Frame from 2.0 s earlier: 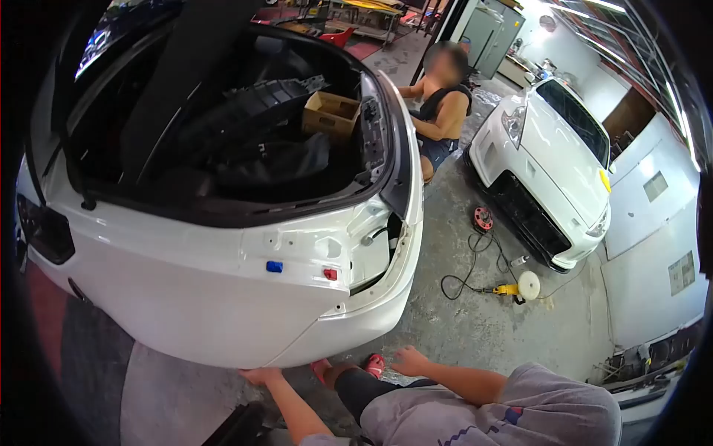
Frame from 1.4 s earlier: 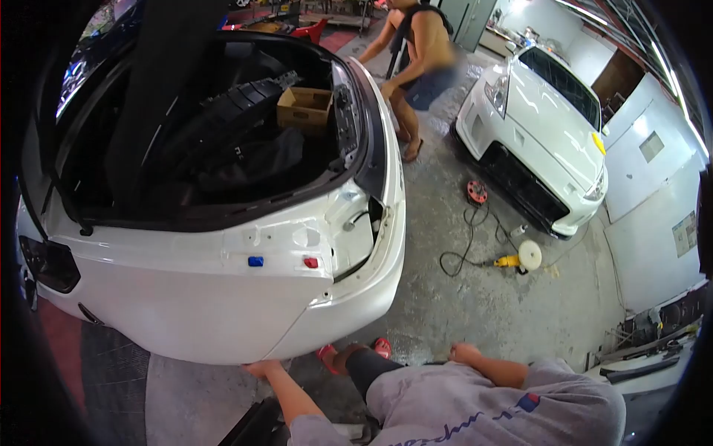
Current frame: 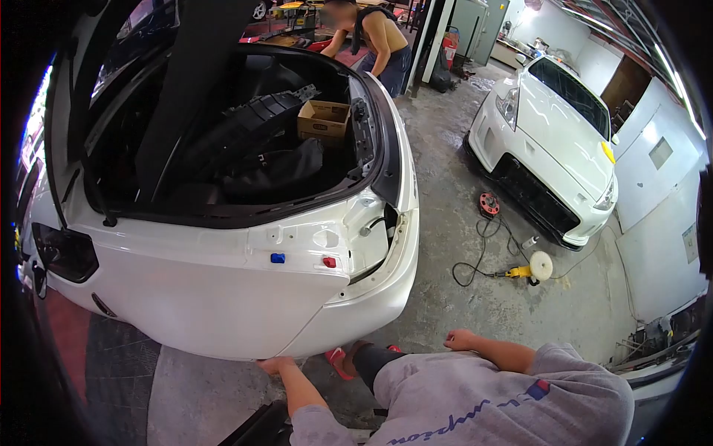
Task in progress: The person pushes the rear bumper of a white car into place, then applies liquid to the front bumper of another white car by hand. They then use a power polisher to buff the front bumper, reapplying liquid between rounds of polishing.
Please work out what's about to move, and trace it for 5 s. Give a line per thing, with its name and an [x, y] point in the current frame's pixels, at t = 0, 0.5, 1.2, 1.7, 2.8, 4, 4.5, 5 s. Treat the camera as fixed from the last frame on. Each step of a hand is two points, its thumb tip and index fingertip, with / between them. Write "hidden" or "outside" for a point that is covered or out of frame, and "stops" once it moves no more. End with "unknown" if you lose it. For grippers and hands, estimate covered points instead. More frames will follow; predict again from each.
white rear bumper: [373, 299] [374, 298] [376, 302] [321, 314] [334, 321] [308, 334] [317, 322] [350, 304]
left hand: [258, 352]/[260, 352] [255, 353]/[257, 349] [257, 357]/[258, 349] [259, 364]/[259, 353] [257, 355]/[254, 356] [244, 363]/[247, 346] [244, 365]/[247, 350] [241, 364]/[242, 353]
right hand: [444, 344]/[446, 342] [437, 343]/[441, 340] [348, 333]/[345, 320] [341, 289]/[352, 280] [306, 397]/[305, 391] [314, 368]/[315, 364] [334, 343]/[332, 337] [337, 349]/[334, 342]

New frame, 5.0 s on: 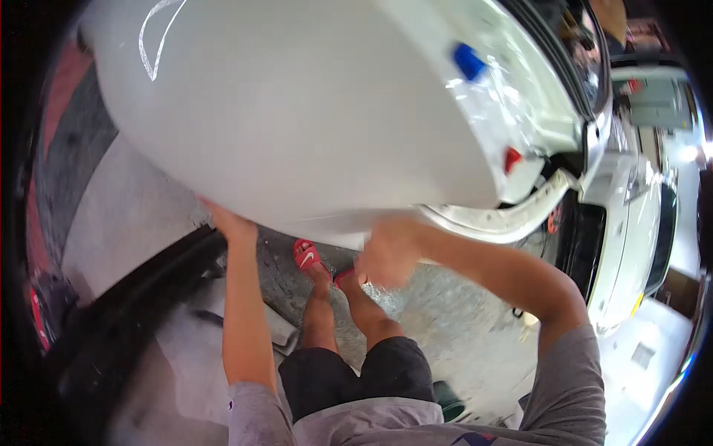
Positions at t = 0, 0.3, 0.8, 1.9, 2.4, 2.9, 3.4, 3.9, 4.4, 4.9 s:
white rear bumper: [446, 226] [522, 149] stops
left hand: [200, 191]/[215, 169] [262, 271]/[263, 273] [330, 328]/[329, 320] [558, 278]/[557, 275] [528, 316]/[520, 314] [509, 345]/[501, 343] [508, 352]/[502, 348] [473, 369]/[472, 368] [482, 388]/[476, 385] [491, 397]/[485, 394]
right hand: [372, 275]/[378, 262] [401, 300]/[403, 288] [431, 407]/[429, 409] [505, 367]/[500, 369] [523, 337]/[519, 338] [542, 323]/[539, 323] [512, 357]/[510, 357] [514, 379]/[512, 379] [530, 371]/[528, 371] [505, 385]/[501, 385]

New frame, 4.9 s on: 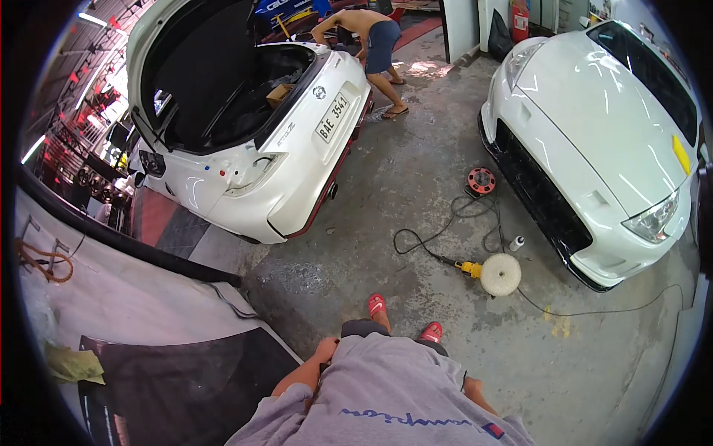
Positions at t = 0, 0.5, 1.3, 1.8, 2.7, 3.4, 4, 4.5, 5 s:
white polish squeeze bottle: [517, 243] [517, 243] [517, 243] [517, 243] [517, 243] [517, 243] [517, 243] [524, 232] [502, 154]
left hand: [342, 343]/[339, 342] [339, 345]/[336, 343] [329, 341]/[327, 339] [334, 301]/[335, 301] [376, 220]/[375, 223] [416, 165]/[415, 166] [488, 167]/[488, 169] [507, 187]/[508, 192] [500, 152]/[506, 164]
right hand: [463, 379]/[465, 383] [470, 349]/[471, 352] [461, 357]/[461, 360] [450, 350]/[451, 355] [482, 290]/[482, 297] [427, 311]/[429, 323] [505, 235]/[509, 248] [522, 231]/[529, 239] [502, 164]/[513, 166]

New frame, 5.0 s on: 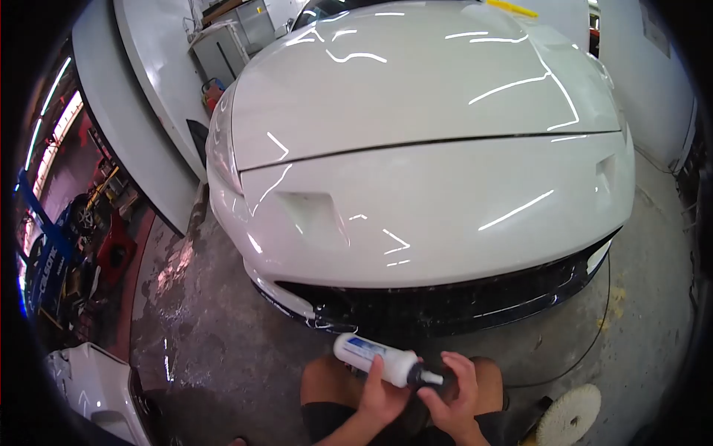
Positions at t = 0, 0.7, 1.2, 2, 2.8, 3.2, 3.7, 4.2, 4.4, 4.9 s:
white polish squeeze bottle: [381, 360] [323, 356] [308, 352] [301, 341] [310, 345] [305, 348] [316, 343] [334, 348] [341, 349] [347, 348]
left hand: [370, 356]/[404, 352] [358, 362]/[335, 348] [326, 354]/[310, 338] [286, 336]/[305, 328] [296, 344]/[320, 337] [309, 354]/[318, 337] [338, 353]/[339, 337] [362, 359]/[353, 343] [373, 361]/[360, 345] [382, 365]/[366, 346]
right hand: [418, 390]/[445, 360] [404, 382]/[402, 373] [403, 386]/[402, 376] [397, 262]/[399, 214] [359, 245]/[345, 211] [379, 348]/[381, 335] [405, 370]/[403, 362] unknown

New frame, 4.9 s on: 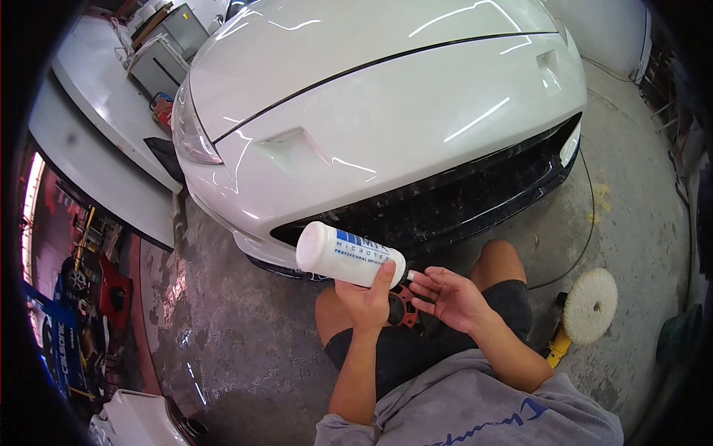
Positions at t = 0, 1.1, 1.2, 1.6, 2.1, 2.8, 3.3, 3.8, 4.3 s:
white polish squeeze bottle: [352, 256] [318, 289] [316, 289] [321, 282] [310, 289] [301, 294] [309, 289] [312, 288] [335, 283]
left hand: [389, 262]/[368, 249] [315, 286]/[327, 279] [315, 285]/[328, 278] [322, 277]/[334, 271] [311, 283]/[325, 275] [301, 288]/[317, 278] [307, 284]/[320, 275] [303, 283]/[321, 280] [312, 277]/[332, 273]
right hand: [436, 274]/[428, 270] [424, 108]/[400, 82] [429, 131]/[402, 105] [396, 118]/[372, 86] [368, 140]/[342, 111] [333, 134]/[326, 99] [319, 129]/[308, 111] [396, 154]/[401, 135] [344, 168]/[358, 163]

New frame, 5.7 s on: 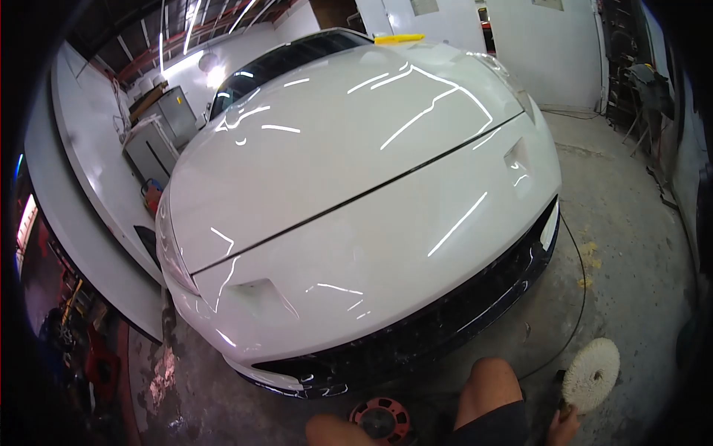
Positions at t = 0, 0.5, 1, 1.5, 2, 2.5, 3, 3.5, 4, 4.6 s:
yellow power polisher with wool pad: [579, 396] [587, 380] [608, 363] [546, 420] outside [562, 427] [401, 394] [334, 373] [338, 367] [299, 368]
left hand: [321, 431]/[314, 429] [297, 428]/[293, 429] [491, 408]/[486, 390] outside outside [547, 405]/[526, 434] [297, 353]/[287, 365] [222, 355]/[202, 345] [225, 343]/[217, 342] [194, 332]/[194, 329]
right hand: [558, 416]/[572, 405] [563, 399]/[573, 393] [559, 393]/[564, 384] [496, 425]/[498, 414] outside/[471, 438] outside outside/[475, 429] outside/[431, 434] outside/[434, 430] outside/[411, 435]

